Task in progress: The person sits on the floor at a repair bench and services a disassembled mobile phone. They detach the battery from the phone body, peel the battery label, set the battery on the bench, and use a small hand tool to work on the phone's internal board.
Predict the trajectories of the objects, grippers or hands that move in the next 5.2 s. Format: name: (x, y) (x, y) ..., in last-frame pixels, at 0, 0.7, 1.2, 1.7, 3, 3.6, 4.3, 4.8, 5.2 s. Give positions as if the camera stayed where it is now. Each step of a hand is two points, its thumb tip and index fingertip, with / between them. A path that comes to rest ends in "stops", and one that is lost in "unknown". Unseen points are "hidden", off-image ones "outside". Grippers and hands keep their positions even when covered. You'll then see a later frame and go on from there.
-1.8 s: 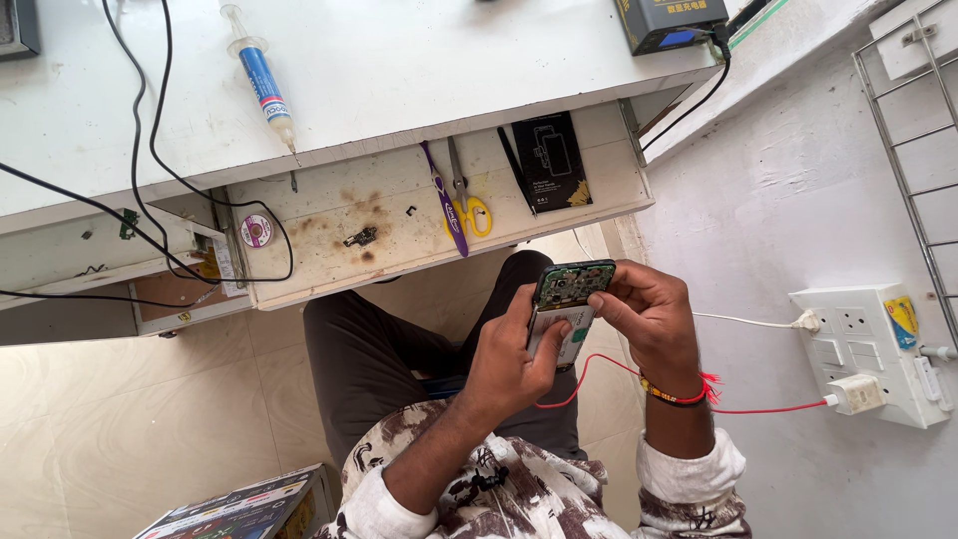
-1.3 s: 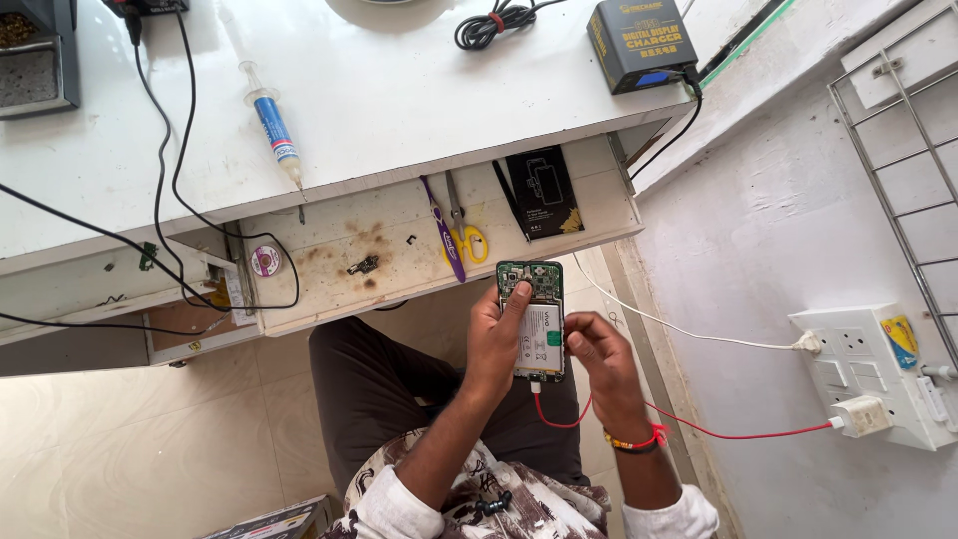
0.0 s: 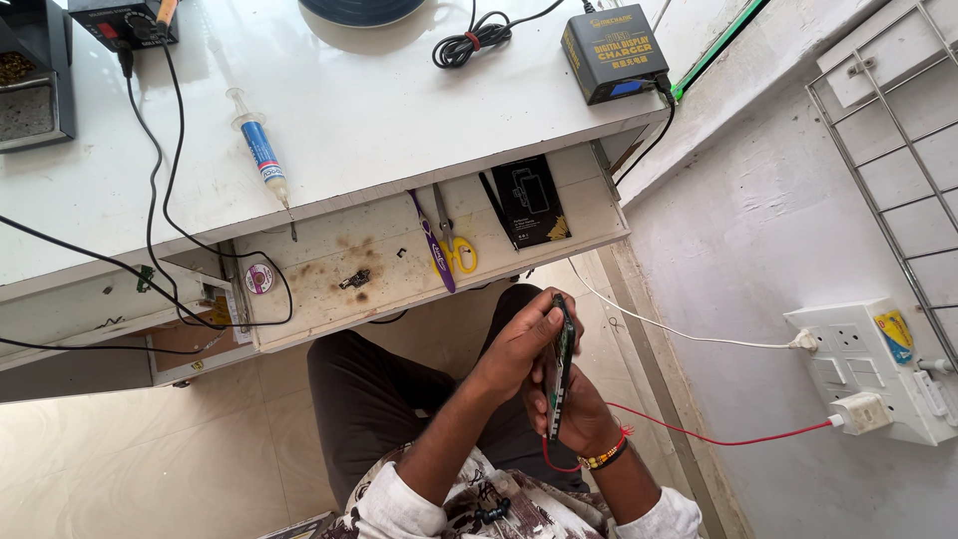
opened smartphone with exposed battery: (560, 367) (549, 217) (531, 192) (533, 193) (526, 189) (527, 188) stops
red charging cable: (644, 416) (627, 363) (610, 346) (606, 352) (623, 344) (693, 416) (641, 367) stops
left hand: (555, 312)/(571, 320) (520, 165)/(516, 152) (512, 103)/(499, 88) (519, 117)/(505, 98) (522, 114)/(510, 97) (518, 123)/(509, 110) (514, 118)/(509, 103) (532, 182)/(532, 152) (512, 227)/(548, 193)
right hand: (564, 386)/(541, 380) (554, 237)/(560, 213) (528, 203)/(546, 193) (535, 202)/(552, 177) (556, 227)/(540, 201) (540, 233)/(552, 231) (537, 230)/(551, 228) (546, 231)/(566, 212) (552, 230)/(572, 202)

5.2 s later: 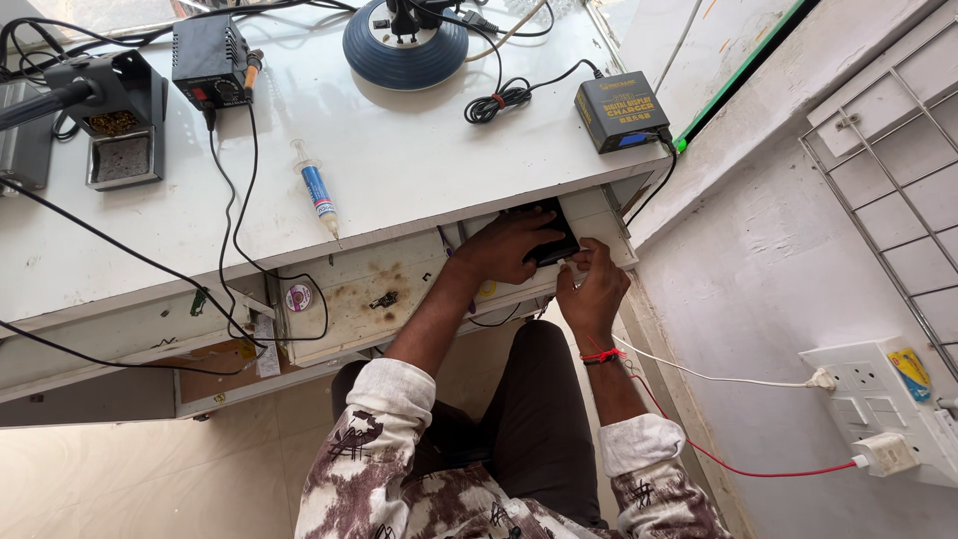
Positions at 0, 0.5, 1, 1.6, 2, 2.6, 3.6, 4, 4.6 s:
red charging cable: (650, 395) (613, 373) stops
left hand: (528, 266)/(560, 236) (549, 271)/(564, 234) (553, 261)/(562, 223) (548, 266)/(554, 232) (552, 275)/(552, 231) (553, 276)/(552, 233) (554, 277)/(569, 262) (551, 277)/(567, 266) (549, 279)/(565, 269)
right hand: (564, 268)/(582, 243) (578, 240)/(581, 233) (570, 229)/(569, 224) (560, 239)/(560, 224) stops

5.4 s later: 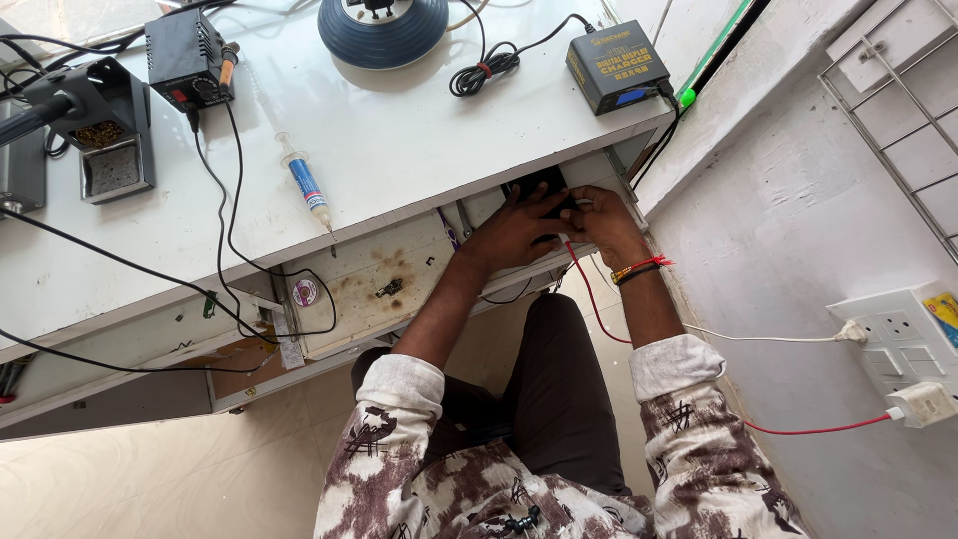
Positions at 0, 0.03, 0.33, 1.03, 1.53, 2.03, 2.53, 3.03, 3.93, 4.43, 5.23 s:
opened smartphone with exposed battery: (546, 195) (546, 194) (547, 195) (546, 204) (546, 204) (547, 200) (547, 201) (548, 203) (546, 210) (547, 219) (510, 320)
red charging cable: (627, 341) (627, 341) (627, 341) (627, 341) (627, 341) (624, 332) (629, 335) (678, 336) (678, 336) (632, 345) (682, 344)
left hand: (556, 251)/(572, 233) (556, 252)/(573, 231) (556, 249)/(572, 234) (545, 246)/(558, 200) (540, 245)/(554, 196) (544, 243)/(542, 180) (525, 179)/(516, 163) (526, 173)/(515, 158) (520, 181)/(504, 158) (515, 203)/(487, 175) (498, 323)/(467, 275)
right hand: (564, 213)/(561, 195) (563, 213)/(562, 195) (562, 212)/(560, 197) (564, 214)/(564, 201) (564, 212)/(564, 198) (569, 213)/(566, 192) (570, 211)/(566, 192) (563, 219)/(563, 196) (561, 221)/(564, 196) (570, 236)/(577, 203) (568, 397)/(562, 350)

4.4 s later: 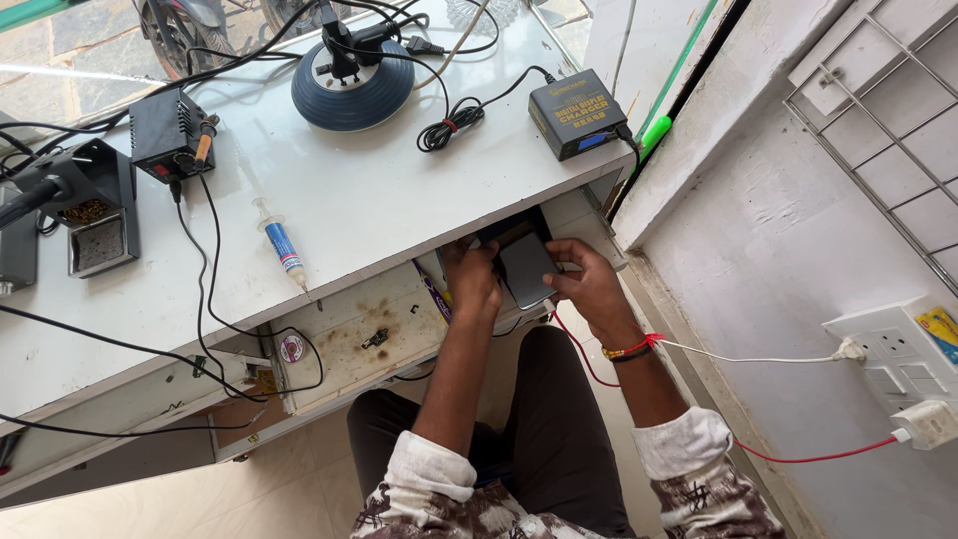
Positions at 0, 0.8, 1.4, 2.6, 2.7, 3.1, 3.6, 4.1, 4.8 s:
opened smartphone with exposed battery: (524, 264) (479, 379) (508, 409) (526, 392) (525, 391) (530, 397) (535, 400) (521, 392) (508, 378)
red charging cable: (617, 385) (652, 394) (640, 417) (654, 395) (657, 393) (662, 386) (660, 391) (662, 400) (663, 390)
left hand: (492, 250)/(464, 223) (470, 381)/(437, 334) (464, 378)/(501, 331) (492, 359)/(510, 339) (494, 358)/(512, 344) (505, 358)/(515, 352) (521, 367)/(528, 356) (494, 355)/(502, 349) (480, 345)/(485, 336)
right hand: (546, 281)/(552, 247) (539, 457)/(528, 410) (556, 443)/(545, 420) (547, 433)/(551, 406) (546, 430)/(551, 406) (549, 437)/(555, 410) (555, 441)/(562, 418) (566, 451)/(560, 417) (566, 437)/(575, 393)

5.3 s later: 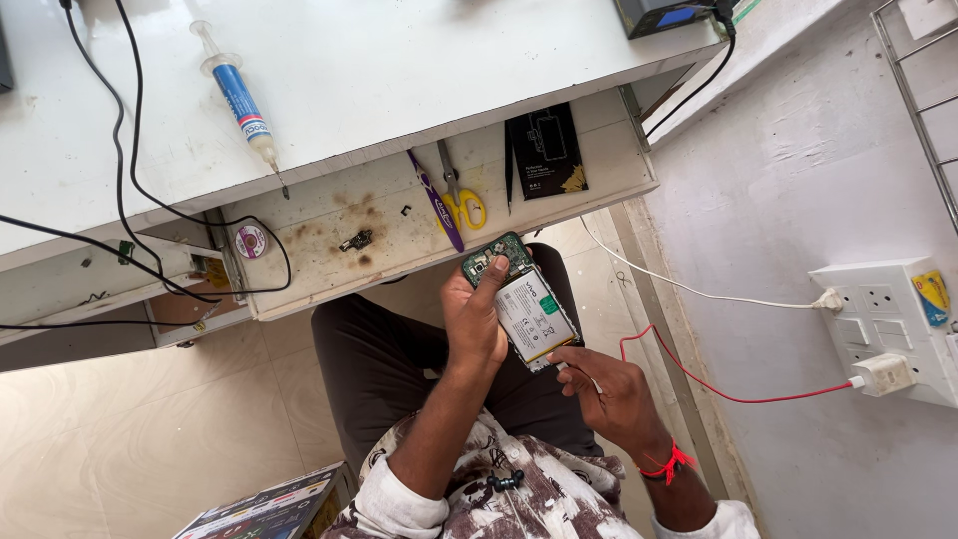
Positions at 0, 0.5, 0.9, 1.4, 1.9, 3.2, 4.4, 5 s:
opened smartphone with exposed battery: (521, 301) (516, 299) (517, 298) (529, 300) (530, 302) (560, 393) (543, 402) (549, 410)
red charging cable: (657, 332) (658, 333) (667, 315) (670, 326) (673, 325) (655, 328) (638, 332) (636, 327)
left hand: (503, 259)/(509, 255) (495, 257)/(498, 253) (485, 259)/(492, 251) (499, 256)/(505, 249) (501, 258)/(507, 252) (567, 372)/(556, 338) (507, 351)/(532, 342) (508, 361)/(535, 350)
right hand: (576, 370)/(555, 354) (571, 363)/(551, 348) (568, 375)/(593, 318) (576, 376)/(593, 328) (575, 377)/(585, 332) (589, 443)/(580, 410) (575, 482)/(585, 415) (584, 496)/(622, 450)

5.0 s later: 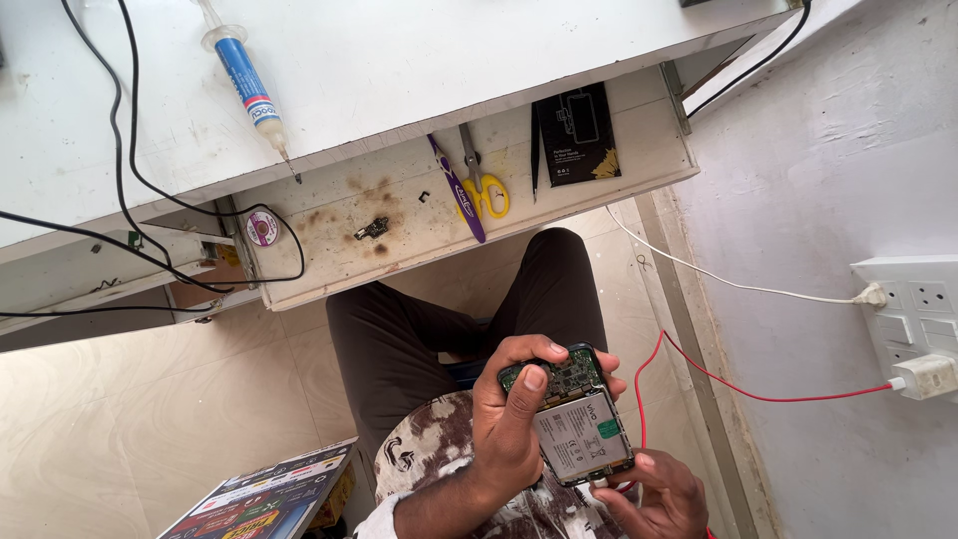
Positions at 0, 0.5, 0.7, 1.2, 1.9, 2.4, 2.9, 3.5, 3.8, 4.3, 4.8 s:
opened smartphone with exposed battery: (570, 415) (578, 424) (574, 432) (562, 437) (552, 443) (551, 443) (547, 449) (549, 445) (550, 442) (547, 440) (544, 435)
red charging cable: (665, 332) (662, 336) (659, 344) (646, 353) (637, 360) (636, 364) (631, 366) (631, 361) stops
left hand: (533, 372)/(561, 361) (545, 380)/(570, 369) (543, 390)/(571, 377) (535, 398)/(558, 384) (524, 402)/(546, 388) (522, 402)/(545, 388) (516, 407)/(541, 394) (519, 406)/(544, 391) (521, 403)/(543, 389) (517, 399)/(542, 387) (512, 392)/(536, 379)
right hand: (601, 496)/(642, 453) (662, 449)/(680, 399) (596, 416)/(593, 344) (558, 404)/(556, 363) (548, 408)/(543, 366) (545, 408)/(541, 366) (536, 415)/(534, 372) (536, 413)/(536, 368) (536, 412)/(536, 367) (540, 403)/(534, 365) (538, 394)/(537, 351)

